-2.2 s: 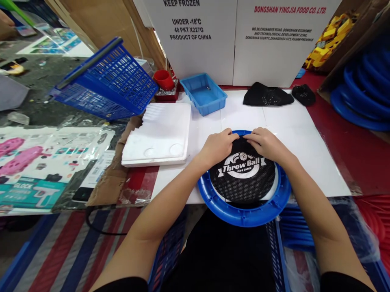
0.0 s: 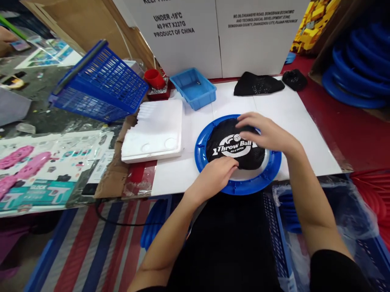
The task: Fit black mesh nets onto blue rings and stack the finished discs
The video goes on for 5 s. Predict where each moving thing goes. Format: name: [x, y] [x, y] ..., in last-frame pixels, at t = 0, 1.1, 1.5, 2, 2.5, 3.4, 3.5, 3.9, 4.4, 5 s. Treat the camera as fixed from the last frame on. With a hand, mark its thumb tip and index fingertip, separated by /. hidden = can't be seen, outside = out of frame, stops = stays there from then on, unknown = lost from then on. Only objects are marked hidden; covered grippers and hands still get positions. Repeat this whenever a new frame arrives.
blue plastic ring: [238, 154] [236, 154] [236, 154] [239, 156] [245, 164] [245, 173] stops
black Throw Ball mesh net: [235, 147] [233, 153] [234, 152] [237, 153] [239, 160] stops
left hand: [235, 167]/[239, 168] [231, 184]/[240, 187] [232, 184]/[238, 189] [232, 187]/[236, 192] [231, 162]/[236, 154] [233, 144]/[229, 143] [232, 142]/[229, 142] [230, 137]/[228, 136] [227, 134]/[230, 134] [228, 133]/[232, 136]
right hand: [240, 136]/[232, 130] [246, 184]/[242, 188] [247, 184]/[243, 189] [247, 191]/[245, 194] [248, 178]/[242, 175] [239, 138]/[234, 140] [238, 137]/[234, 139] [236, 138]/[235, 138] [234, 130]/[237, 134] [235, 131]/[237, 134]

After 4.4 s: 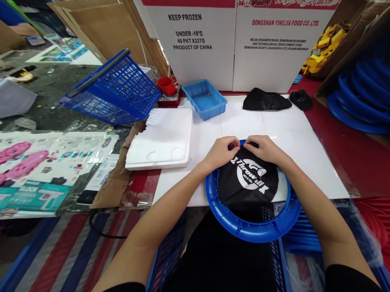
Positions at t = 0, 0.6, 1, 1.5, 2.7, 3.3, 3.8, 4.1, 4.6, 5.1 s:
blue plastic ring: [253, 190] [252, 189] [250, 190] [248, 168] [241, 193] [241, 193] stops
black Throw Ball mesh net: [249, 176] [248, 175] [247, 176] [246, 162] [242, 189] [240, 186] stops
left hand: [237, 148]/[240, 149] [238, 147]/[241, 150] [237, 147]/[240, 149] [222, 144]/[223, 138] [242, 166]/[243, 157] [236, 145]/[239, 146] [236, 144]/[238, 142] [236, 143]/[238, 142] [235, 143]/[239, 143] [233, 152]/[227, 153]
right hand: [244, 145]/[246, 149] [244, 145]/[246, 149] [245, 144]/[248, 148] [267, 157]/[266, 154] [245, 156]/[244, 158] [242, 145]/[240, 144] [243, 144]/[241, 145] [243, 144]/[241, 145] [245, 143]/[244, 143] [245, 155]/[243, 152]

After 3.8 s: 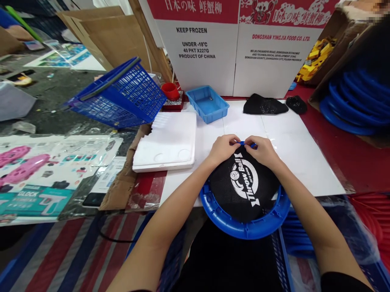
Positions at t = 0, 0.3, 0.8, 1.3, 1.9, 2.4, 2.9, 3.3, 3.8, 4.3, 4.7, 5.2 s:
blue plastic ring: [245, 190] [245, 189] [245, 189] [245, 189] [257, 188] [258, 186] stops
black Throw Ball mesh net: [244, 183] [243, 183] [244, 182] [244, 183] [258, 183] [258, 178] stops
left hand: [239, 145]/[241, 143] [239, 144]/[241, 144] [238, 145]/[242, 145] [237, 153]/[232, 154] [243, 170]/[237, 163] [230, 154]/[230, 155] [232, 149]/[233, 151] [232, 151]/[234, 150] [232, 150]/[234, 150] [238, 147]/[239, 148] [238, 147]/[240, 148] [240, 145]/[240, 147]
right hand: [246, 146]/[244, 146] [246, 146]/[245, 146] [248, 144]/[247, 144] [249, 155]/[247, 153] [252, 163]/[247, 157] [256, 148]/[258, 148] [258, 143]/[260, 147] [260, 141]/[258, 145] [256, 142]/[256, 144] [263, 145]/[263, 148] [263, 145]/[264, 147] [251, 143]/[250, 146]

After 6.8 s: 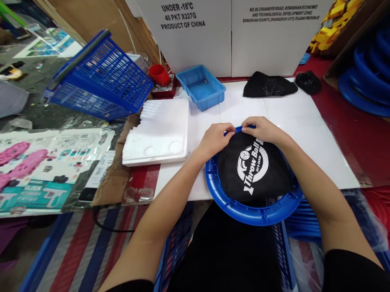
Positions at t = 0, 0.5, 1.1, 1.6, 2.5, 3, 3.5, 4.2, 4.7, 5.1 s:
blue plastic ring: [253, 175] [253, 176] [254, 177] [254, 178] [255, 180] [254, 180] [254, 180] [254, 180] [252, 179] [247, 184]
black Throw Ball mesh net: [253, 167] [253, 167] [254, 168] [254, 169] [254, 171] [253, 172] [253, 171] [252, 171] [251, 170] [244, 176]
left hand: [233, 133]/[237, 133] [231, 133]/[236, 134] [232, 133]/[236, 133] [229, 136]/[236, 137] [227, 138]/[233, 142] [229, 140]/[232, 141] [227, 141]/[230, 143] [226, 141]/[229, 144] [239, 139]/[240, 138] [234, 144]/[231, 143]
right hand: [242, 130]/[242, 132] [243, 131]/[241, 132] [241, 138]/[234, 138] [240, 141]/[233, 140] [239, 141]/[232, 142] [239, 141]/[231, 143] [239, 141]/[232, 143] [239, 139]/[230, 140] [273, 165]/[278, 162] [262, 144]/[258, 146]

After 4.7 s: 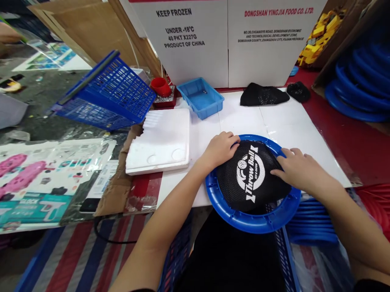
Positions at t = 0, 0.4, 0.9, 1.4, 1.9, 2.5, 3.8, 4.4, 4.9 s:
blue plastic ring: [253, 182] [249, 188] [246, 192] [244, 189] [244, 189] [244, 191] [244, 192] [246, 184] [246, 201]
black Throw Ball mesh net: [252, 174] [245, 180] [242, 183] [242, 181] [242, 182] [241, 184] [240, 185] [244, 176] [243, 195]
left hand: [238, 145]/[240, 144] [235, 150]/[232, 149] [234, 147]/[237, 149] [233, 144]/[237, 144] [235, 145]/[236, 145] [241, 148]/[241, 148] [242, 144]/[234, 150] [237, 141]/[234, 142] [244, 153]/[244, 155]
right hand: [271, 168]/[277, 166] [260, 149]/[256, 151] [259, 147]/[257, 148] [256, 144]/[257, 147] [258, 146]/[262, 150] [253, 144]/[254, 148] [257, 142]/[258, 143] [255, 146]/[252, 143] [247, 155]/[248, 156]

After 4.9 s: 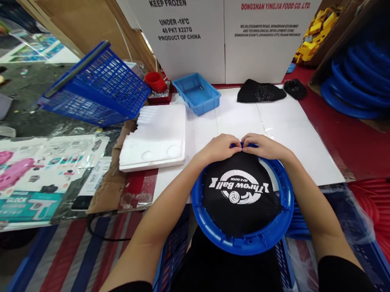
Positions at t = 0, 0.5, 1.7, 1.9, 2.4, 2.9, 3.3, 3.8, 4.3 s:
blue plastic ring: [243, 197] [242, 196] [243, 171] [242, 175] [244, 176] [247, 170] [248, 171] stops
black Throw Ball mesh net: [239, 191] [239, 190] [241, 167] [240, 170] [242, 173] [247, 169] stops
left hand: [241, 149]/[241, 151] [240, 147]/[240, 149] [223, 138]/[218, 141] [220, 140]/[212, 147] [242, 153]/[235, 148] [235, 150]/[233, 145] [229, 142]/[232, 141] [226, 138]/[228, 138] [233, 154]/[225, 151]
right hand: [244, 151]/[244, 152] [244, 148]/[245, 149] [258, 147]/[260, 147] [258, 155]/[256, 148] [257, 152]/[258, 152] [258, 147]/[260, 143] [263, 137]/[262, 139] [261, 134]/[262, 136] [259, 135]/[261, 138]

